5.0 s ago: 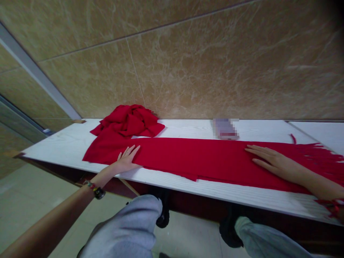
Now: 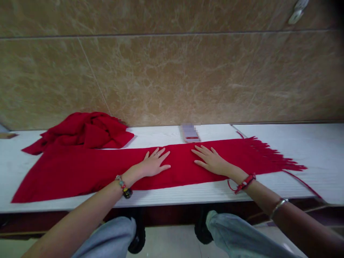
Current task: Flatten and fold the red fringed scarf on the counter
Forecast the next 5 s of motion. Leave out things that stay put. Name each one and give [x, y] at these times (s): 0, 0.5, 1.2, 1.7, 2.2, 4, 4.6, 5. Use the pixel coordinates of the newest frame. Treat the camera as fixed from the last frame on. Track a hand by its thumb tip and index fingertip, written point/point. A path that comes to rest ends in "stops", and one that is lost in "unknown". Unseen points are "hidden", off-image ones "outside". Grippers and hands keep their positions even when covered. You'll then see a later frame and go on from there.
long red fringed scarf: [168, 165] [167, 164] [166, 167] [164, 169] [162, 167] [159, 174] [157, 175] [157, 176]
left hand: [168, 162]/[167, 149] [176, 181]/[179, 166] [153, 154]/[155, 154] [144, 152]/[145, 150] [124, 147]/[120, 148] [36, 164]/[46, 168] [43, 167]/[46, 169] [27, 200]/[35, 170]
right hand: [194, 160]/[191, 149] [205, 174]/[195, 163] [191, 148]/[186, 139] [179, 161]/[173, 158] [182, 150]/[176, 150] [190, 179]/[179, 168] [190, 178]/[180, 167] unknown

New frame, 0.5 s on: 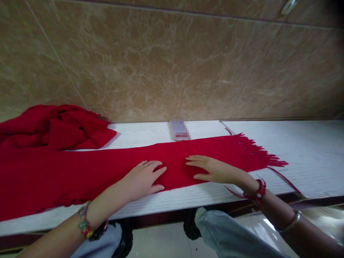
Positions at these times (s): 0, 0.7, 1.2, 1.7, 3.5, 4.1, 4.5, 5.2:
long red fringed scarf: [153, 167] [152, 170] [149, 173] [148, 169] [145, 178] [143, 179] [142, 180] [121, 179]
left hand: [163, 186]/[167, 169] [136, 156]/[140, 157] [127, 154]/[129, 152] [102, 148]/[99, 150] outside outside outside outside
right hand: [194, 177]/[184, 165] [180, 149]/[174, 138] [167, 164]/[159, 160] [170, 151]/[164, 150] [179, 182]/[167, 170] [178, 181]/[168, 169] unknown

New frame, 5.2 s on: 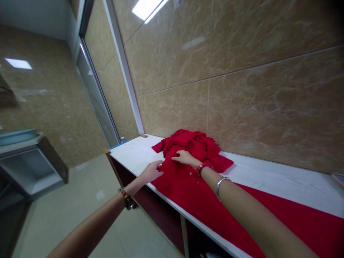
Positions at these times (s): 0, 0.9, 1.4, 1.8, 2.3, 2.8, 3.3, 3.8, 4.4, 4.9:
long red fringed scarf: [258, 219] [266, 225] [266, 224] [272, 227] [271, 226] [268, 223] [249, 216] [254, 216] stops
left hand: [163, 172]/[168, 165] [156, 169]/[154, 168] [154, 170]/[154, 167] [155, 161]/[156, 158] [171, 188]/[166, 164] [148, 180]/[157, 167] [152, 178]/[160, 169] [148, 177]/[154, 166] [149, 181]/[152, 178] [158, 174]/[161, 165]
right hand: [173, 158]/[175, 157] [176, 149]/[175, 145] [176, 154]/[173, 145] [176, 191]/[173, 171] [183, 177]/[176, 174] [176, 201]/[172, 196] [173, 156]/[173, 156] [168, 154]/[172, 156] [169, 151]/[169, 147] [171, 154]/[166, 151]

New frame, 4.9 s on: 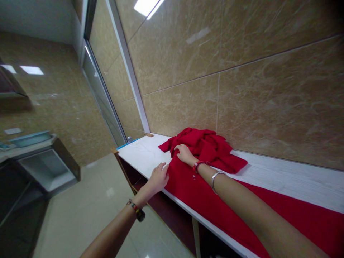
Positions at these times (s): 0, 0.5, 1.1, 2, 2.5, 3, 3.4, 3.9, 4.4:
long red fringed scarf: [271, 222] [288, 234] [308, 238] [308, 238] [308, 238] [308, 238] [295, 232] [300, 232] [300, 232]
left hand: [166, 175]/[169, 166] [181, 177]/[177, 165] [271, 204]/[264, 187] outside outside outside outside outside outside
right hand: [179, 153]/[173, 150] [245, 220]/[233, 190] outside unknown

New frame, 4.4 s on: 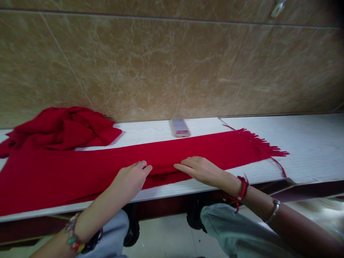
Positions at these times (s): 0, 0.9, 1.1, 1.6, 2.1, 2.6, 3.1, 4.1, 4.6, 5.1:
left hand: [141, 173]/[150, 170] [139, 183]/[147, 182] [141, 184]/[146, 186] [146, 191]/[147, 194] [164, 165]/[159, 151] [167, 159]/[159, 145] [172, 158]/[170, 145] [187, 168]/[184, 153] [205, 167]/[199, 151] [198, 166]/[191, 150]
right hand: [186, 169]/[175, 167] [194, 178]/[188, 180] [194, 181]/[187, 181] [193, 184]/[190, 187] [170, 165]/[167, 150] [199, 146]/[197, 136] [239, 140]/[234, 136] [236, 147]/[235, 136] [239, 149]/[233, 141] [205, 142]/[201, 132]

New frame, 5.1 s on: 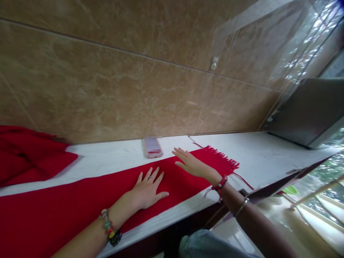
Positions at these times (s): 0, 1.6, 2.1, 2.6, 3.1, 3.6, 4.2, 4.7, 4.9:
long red fringed scarf: [134, 193] [134, 193] [134, 193] [134, 193] [134, 193] [134, 193] [134, 193] [130, 202] [127, 205]
left hand: [170, 194]/[163, 174] [37, 224]/[36, 202] [89, 205]/[95, 185] [94, 202]/[95, 183] [126, 193]/[125, 174] [97, 197]/[98, 179] [23, 208]/[31, 201] outside/[4, 212] outside
right hand: [176, 164]/[172, 153] [101, 206]/[101, 186] [165, 175]/[161, 165] unknown

